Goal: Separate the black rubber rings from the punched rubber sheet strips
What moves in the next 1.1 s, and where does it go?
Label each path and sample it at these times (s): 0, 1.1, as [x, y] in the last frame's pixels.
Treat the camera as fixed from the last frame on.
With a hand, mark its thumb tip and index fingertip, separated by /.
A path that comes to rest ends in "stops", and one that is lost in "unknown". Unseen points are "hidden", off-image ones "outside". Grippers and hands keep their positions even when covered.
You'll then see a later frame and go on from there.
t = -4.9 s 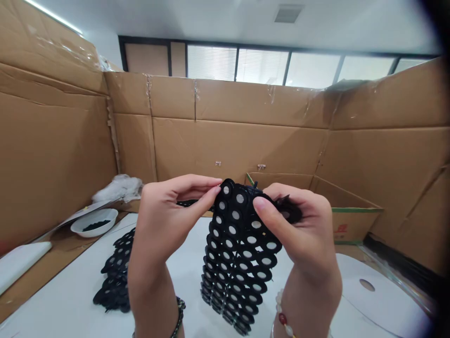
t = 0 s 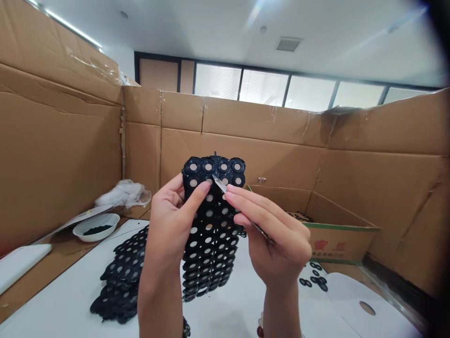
black punched rubber strip: [211, 225] [215, 204]
small metal snips: [239, 207] [231, 196]
left hand: [217, 183]/[215, 170] [221, 187]/[210, 184]
right hand: [237, 210]/[226, 198] [232, 204]/[213, 202]

